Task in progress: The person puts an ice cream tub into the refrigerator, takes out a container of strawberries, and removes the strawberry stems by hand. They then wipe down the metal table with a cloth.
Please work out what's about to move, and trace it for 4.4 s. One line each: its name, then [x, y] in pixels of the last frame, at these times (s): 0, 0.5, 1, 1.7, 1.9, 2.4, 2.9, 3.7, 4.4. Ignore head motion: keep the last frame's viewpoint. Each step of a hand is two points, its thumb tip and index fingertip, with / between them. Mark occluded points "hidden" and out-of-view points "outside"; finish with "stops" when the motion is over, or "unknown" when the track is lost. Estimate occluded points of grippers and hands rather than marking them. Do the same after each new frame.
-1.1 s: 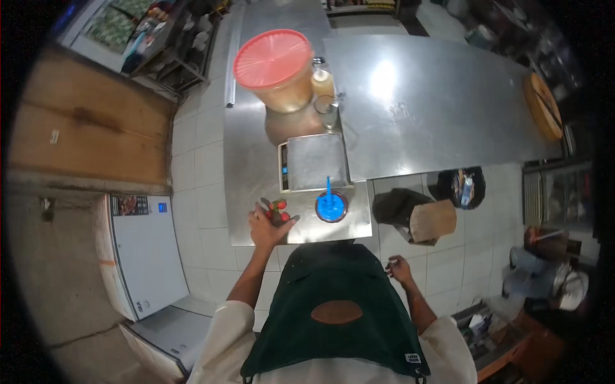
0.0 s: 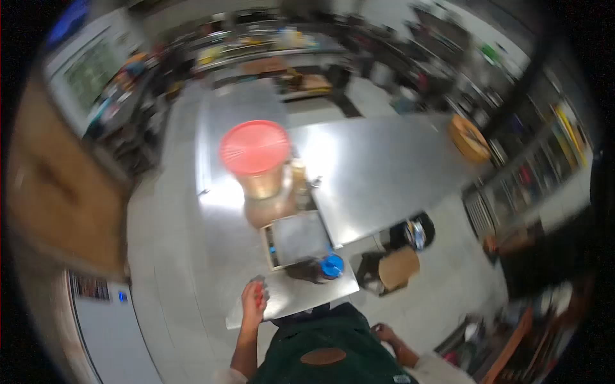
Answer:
bunch of red strawberries: [259, 296] [283, 318] [339, 314] [338, 349] [337, 359] [342, 355] [305, 357] [338, 374] [333, 366]
brown cloth: hidden outside outside outside outside [460, 383] [453, 264] [357, 177] [352, 200]
left hand: [256, 282]/[258, 283] [283, 303]/[291, 309] [346, 301]/[350, 308] [347, 334]/[348, 341] [339, 346]/[343, 351] [344, 341]/[345, 344] [299, 345]/[303, 348] [320, 366]/[326, 365] [318, 361]/[323, 360]
right hand: [370, 326]/[372, 327] [372, 328]/[372, 327] [385, 375]/[383, 376] outside outside [492, 360]/[488, 356] [483, 239]/[478, 236] [353, 188]/[352, 174] [351, 210]/[344, 197]

